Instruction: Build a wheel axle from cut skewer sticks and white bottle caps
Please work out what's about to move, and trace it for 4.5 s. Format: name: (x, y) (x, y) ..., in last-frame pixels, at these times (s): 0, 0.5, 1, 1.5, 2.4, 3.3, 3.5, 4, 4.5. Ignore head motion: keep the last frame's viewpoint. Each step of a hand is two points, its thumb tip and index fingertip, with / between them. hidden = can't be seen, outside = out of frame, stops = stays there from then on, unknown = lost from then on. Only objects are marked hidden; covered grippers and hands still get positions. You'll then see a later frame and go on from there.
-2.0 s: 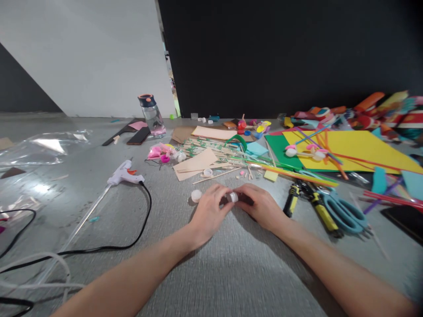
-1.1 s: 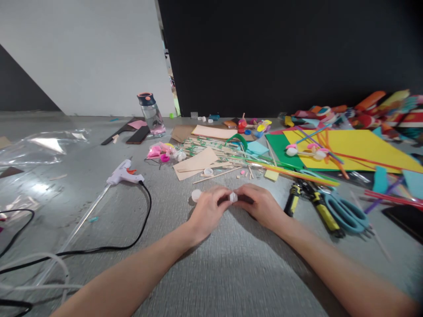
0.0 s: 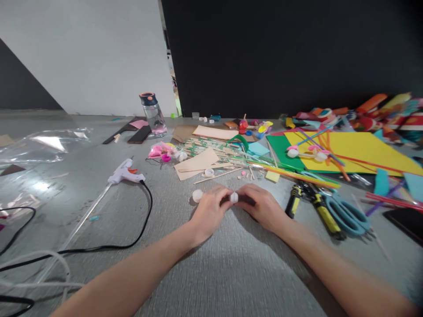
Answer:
white bottle cap: (234, 198) (239, 192) (238, 192) (235, 194) (241, 193) stops
left hand: (233, 200)/(237, 199) (231, 202)/(236, 184) (227, 201)/(234, 187) (228, 200)/(236, 189) (237, 205)/(241, 193) (236, 205)/(241, 189) (236, 205)/(241, 190) (236, 204)/(239, 186) (230, 185)/(232, 173)
right hand: (235, 200)/(237, 200) (240, 198)/(244, 192) (247, 190)/(244, 187) (235, 198)/(233, 190) (245, 197)/(244, 192) (239, 196)/(244, 195) (238, 196)/(244, 196) (238, 196)/(239, 192) (254, 180)/(255, 176)

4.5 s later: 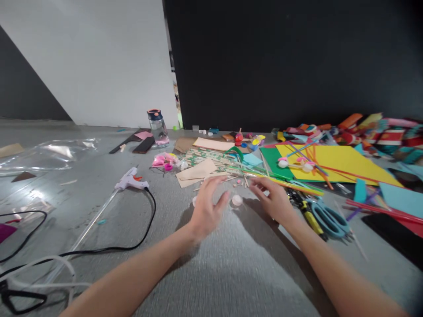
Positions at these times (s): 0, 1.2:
left hand: (227, 191)/(229, 180) (199, 145)/(196, 142)
right hand: (248, 187)/(249, 184) (215, 179)/(217, 174)

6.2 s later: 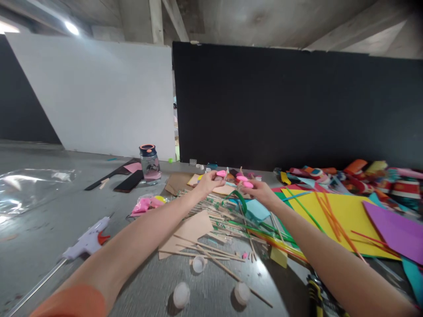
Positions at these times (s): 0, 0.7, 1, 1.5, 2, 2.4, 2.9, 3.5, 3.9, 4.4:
white bottle cap: (181, 295) (181, 295) (181, 295) (181, 295) (181, 295) (181, 295) (185, 298) (191, 309) outside outside
right hand: (240, 187)/(240, 186) (242, 185)/(243, 184) (244, 187)/(246, 184) (249, 188)/(251, 184) (238, 313)/(231, 313) outside outside outside outside/(214, 309) (235, 269)/(235, 268)

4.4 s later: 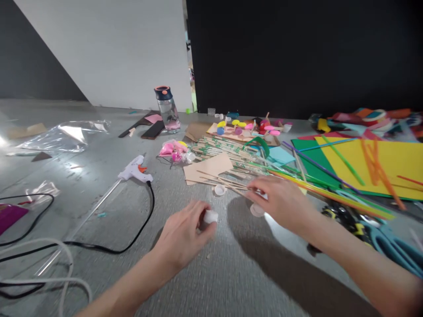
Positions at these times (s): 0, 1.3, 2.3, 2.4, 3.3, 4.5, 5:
bundle of wooden skewers: (223, 182) (200, 209) (209, 214) (207, 212) (211, 218) (239, 270) (239, 263)
left hand: (211, 221)/(212, 216) (214, 211)/(221, 210) (214, 215)/(220, 218) (208, 209)/(214, 217) (223, 222)/(224, 232) (261, 278)/(263, 314) (253, 267)/(253, 296)
right hand: (248, 191)/(248, 192) (223, 226)/(224, 231) (243, 240)/(251, 251) (240, 236)/(245, 250) (233, 273)/(241, 289) (237, 249)/(238, 267) (243, 233)/(229, 238)

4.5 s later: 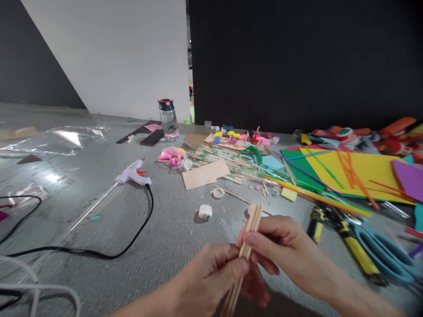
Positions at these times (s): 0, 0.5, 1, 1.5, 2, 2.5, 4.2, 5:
bundle of wooden skewers: (243, 261) (243, 255) (248, 262) (237, 267) (234, 264) (232, 266) (237, 279) (220, 246)
yellow and black snips: (334, 229) (334, 229) (334, 229) (334, 229) (334, 229) (334, 229) hidden (248, 246)
left hand: (264, 260)/(268, 301) (256, 253)/(257, 288) (263, 263)/(262, 302) (256, 247)/(263, 261) (255, 249)/(253, 265) (252, 248)/(253, 266) (263, 259)/(265, 280) (235, 227)/(237, 240)
right hand: (241, 236)/(242, 258) (245, 222)/(232, 230) (263, 213)/(242, 204) (256, 208)/(241, 226) (266, 191)/(246, 202) (353, 237)/(353, 244) unknown

